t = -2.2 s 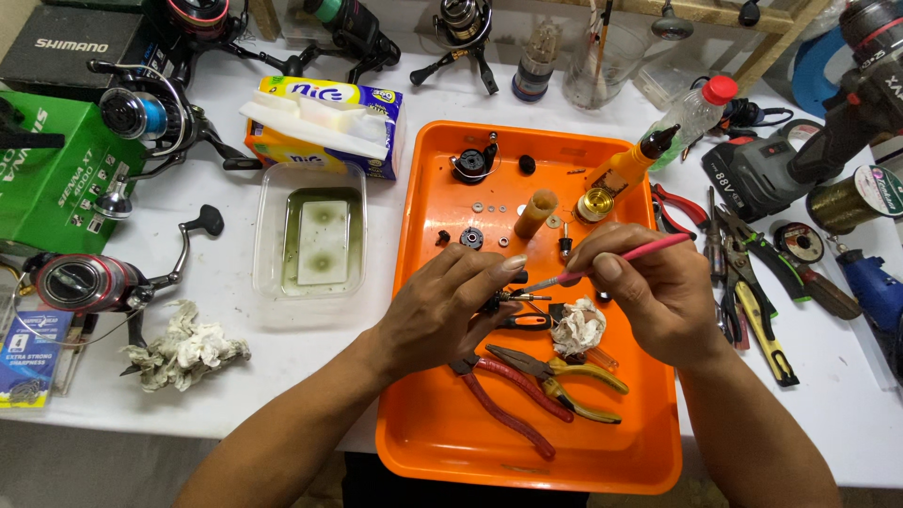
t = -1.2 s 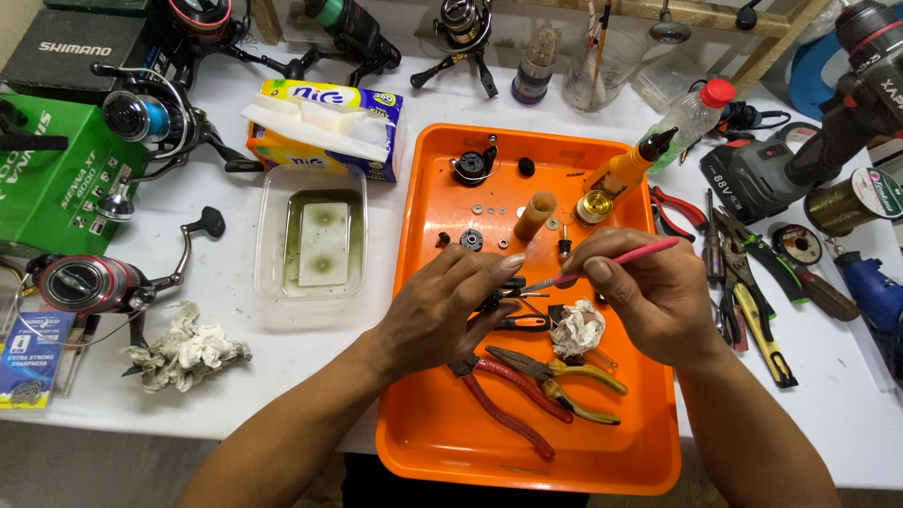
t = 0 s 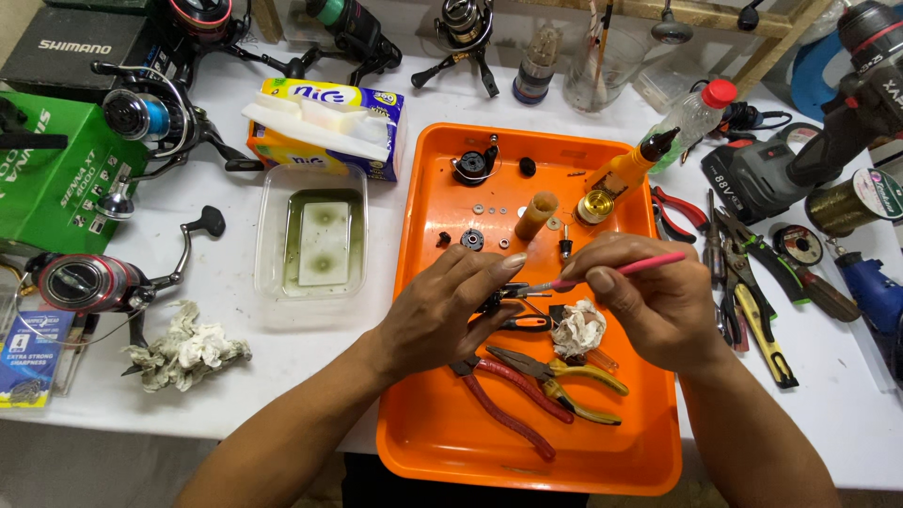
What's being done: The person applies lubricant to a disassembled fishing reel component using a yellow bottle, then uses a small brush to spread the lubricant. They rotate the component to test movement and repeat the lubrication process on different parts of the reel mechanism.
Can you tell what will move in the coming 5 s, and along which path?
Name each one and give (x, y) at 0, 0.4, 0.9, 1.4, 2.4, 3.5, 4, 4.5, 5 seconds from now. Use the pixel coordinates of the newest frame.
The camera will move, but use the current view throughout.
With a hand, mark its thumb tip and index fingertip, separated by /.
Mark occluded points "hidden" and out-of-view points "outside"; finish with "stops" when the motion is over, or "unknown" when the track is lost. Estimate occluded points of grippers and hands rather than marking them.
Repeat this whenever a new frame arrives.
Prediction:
black fishing reel body with shaft: (491, 301) (488, 298) (444, 250) (444, 263) (447, 263) (456, 265) (465, 281) (471, 289) (475, 286)
small pink-handled brush: (604, 274) (617, 264) (640, 170) (606, 170) (599, 202) (582, 200) (584, 203) (597, 215) (597, 215)
left hand: (517, 305)/(524, 254) (515, 307)/(518, 251) (473, 248)/(447, 174) (386, 230)/(460, 181) (414, 219)/(470, 198) (437, 257)/(466, 195) (451, 304)/(481, 206) (466, 314)/(494, 217) (484, 305)/(500, 220)
right hand: (594, 269)/(567, 275) (613, 259)/(585, 262) (678, 238)/(624, 163) (629, 190)/(607, 169) (593, 213)/(620, 206) (592, 215)/(605, 205) (583, 212)/(602, 201) (574, 229)/(579, 208) (520, 287)/(514, 273)

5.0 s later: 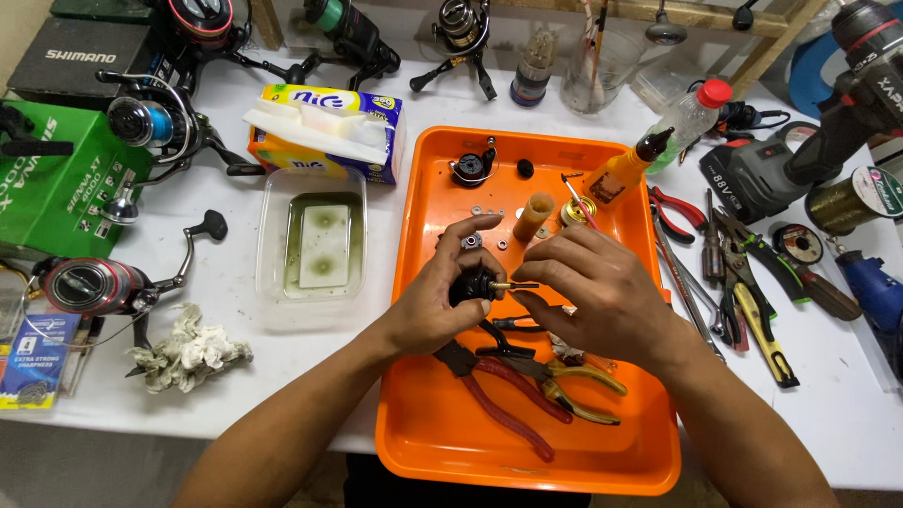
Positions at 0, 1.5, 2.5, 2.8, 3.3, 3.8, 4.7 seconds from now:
black fishing reel body with shaft: (473, 288) (476, 294) (487, 286) (491, 280) (490, 277) (491, 278) (495, 283)
left hand: (482, 307)/(497, 222) (486, 315)/(499, 224) (509, 309)/(506, 238) (507, 303)/(512, 252) (508, 297)/(511, 246) (504, 296)/(510, 247) (506, 302)/(513, 256)
right hand: (517, 288)/(510, 275) (508, 288)/(510, 285) (531, 281)/(525, 272) (530, 279)/(529, 277) (526, 277)/(528, 271) (528, 275)/(528, 274) (529, 275)/(537, 280)

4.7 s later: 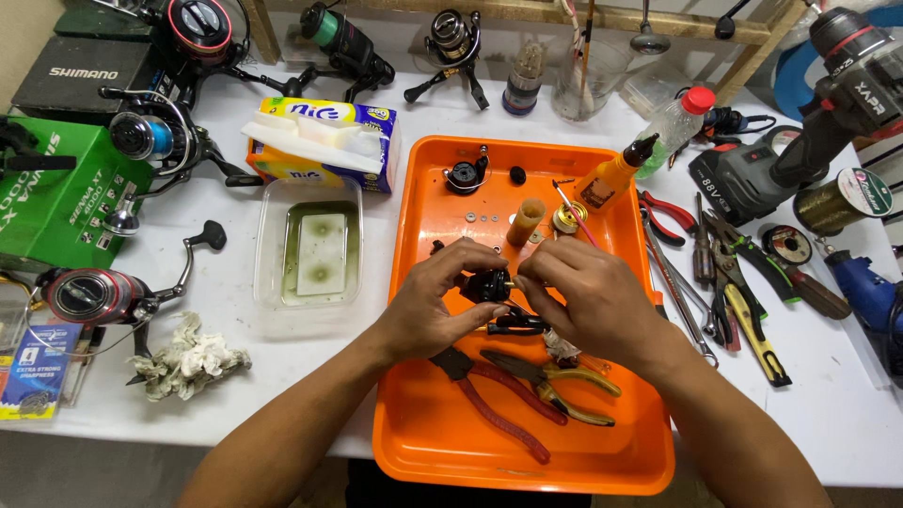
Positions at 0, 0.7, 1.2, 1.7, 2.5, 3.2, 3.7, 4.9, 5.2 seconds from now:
black fishing reel body with shaft: (487, 286) (485, 283) (473, 267) (498, 325) (500, 379) (489, 285) (493, 283) (472, 277) (476, 277)
small crumpled white tissue: (560, 347) (560, 347) (560, 347) (564, 336) (480, 305) (565, 266) (578, 329) (567, 336) (567, 336)
left hand: (499, 305)/(505, 260) (498, 303)/(502, 258) (482, 284)/(475, 216) (495, 344)/(495, 217) (494, 397)/(524, 375) (484, 308)/(484, 211) (487, 305)/(498, 257) (492, 295)/(496, 247) (495, 297)/(499, 247)
right hand: (520, 278)/(528, 283) (520, 289)/(525, 279) (567, 253)/(574, 229) (576, 345)/(589, 336) (486, 311)/(480, 283) (566, 274)/(568, 269) (553, 299)/(578, 294) (512, 286)/(517, 273) (506, 275)/(523, 286)

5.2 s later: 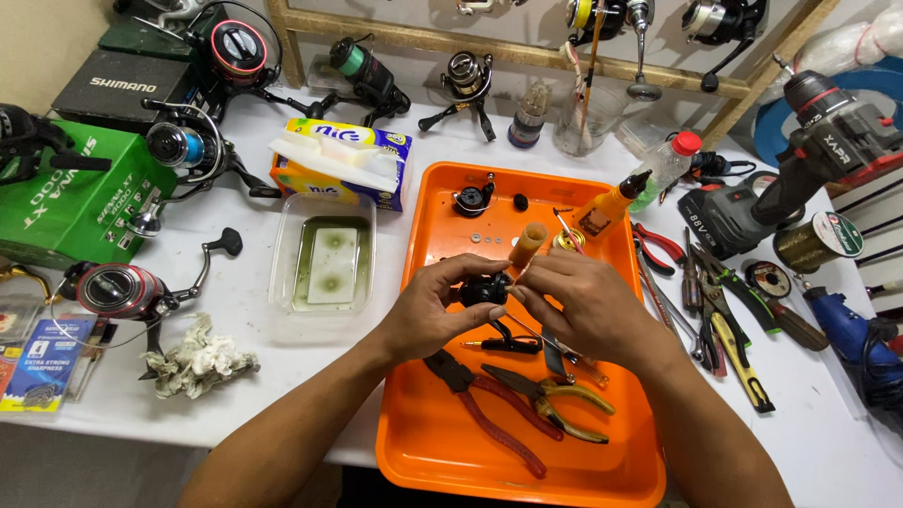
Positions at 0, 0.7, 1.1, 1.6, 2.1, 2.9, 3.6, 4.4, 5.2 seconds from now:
right hand: (513, 290)/(527, 302) (512, 285)/(525, 292) (524, 292)/(522, 287) (524, 297)/(528, 286) (515, 284)/(526, 291) (514, 288)/(521, 284) (509, 278)/(519, 285) (512, 284)/(522, 282) (510, 286)/(515, 277)

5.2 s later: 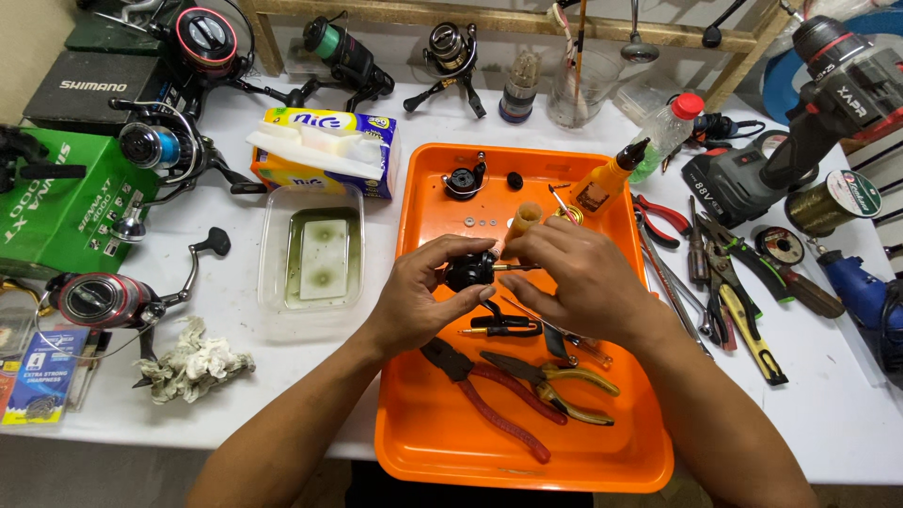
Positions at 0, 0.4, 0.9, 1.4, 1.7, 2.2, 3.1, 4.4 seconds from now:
black fishing reel body with shaft: (470, 271) (470, 272) (474, 273) (475, 274) (474, 275) (466, 274) (450, 257) (455, 266)
left hand: (490, 292)/(491, 241) (489, 293)/(492, 242) (492, 294)/(493, 244) (492, 294)/(495, 246) (491, 294)/(493, 248) (451, 290)/(482, 251) (434, 249)/(469, 227) (441, 266)/(475, 239)
right hand: (500, 272)/(505, 261) (500, 270)/(507, 271) (502, 279)/(504, 261) (502, 275)/(505, 262) (501, 273)/(513, 271) (584, 311)/(588, 278) (576, 292)/(579, 282) (507, 278)/(514, 269)

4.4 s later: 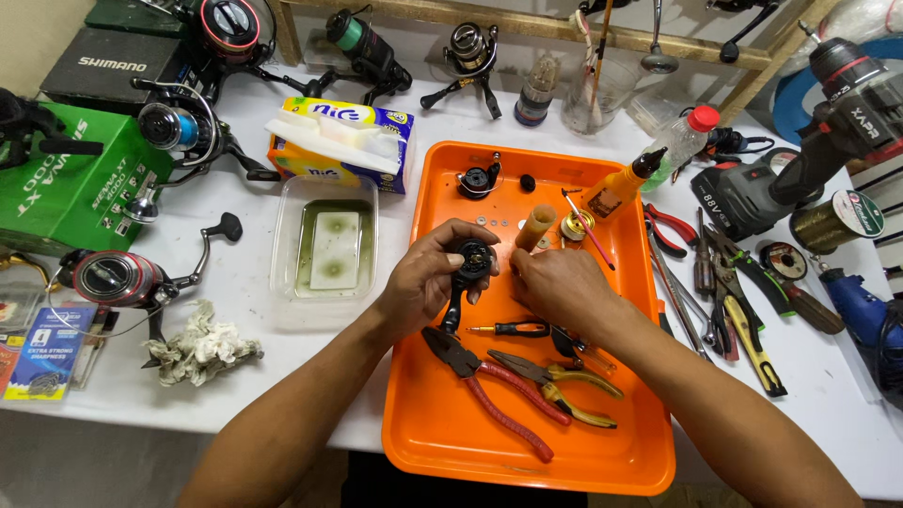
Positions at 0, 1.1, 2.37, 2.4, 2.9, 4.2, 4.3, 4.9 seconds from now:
black fishing reel body with shaft: (471, 264) (474, 272) (464, 300) (464, 300) (457, 287) (462, 285) (463, 285) (455, 283)
small metal ring bearing: hidden (542, 262) (510, 266) (510, 266) (503, 274) hidden hidden (506, 276)
left hand: (458, 262)/(492, 239) (471, 264)/(494, 246) (488, 268)/(508, 266) (489, 269)/(508, 269) (507, 287)/(507, 253) (510, 295)/(513, 278) (511, 294)/(517, 281) (500, 272)/(503, 274)
right hand: (518, 279)/(524, 270) (544, 267)/(544, 249) (512, 260)/(516, 259) (512, 261)/(515, 260) (514, 263)/(518, 287) (514, 283)/(503, 277) (513, 287)/(505, 278) (521, 268)/(521, 260)

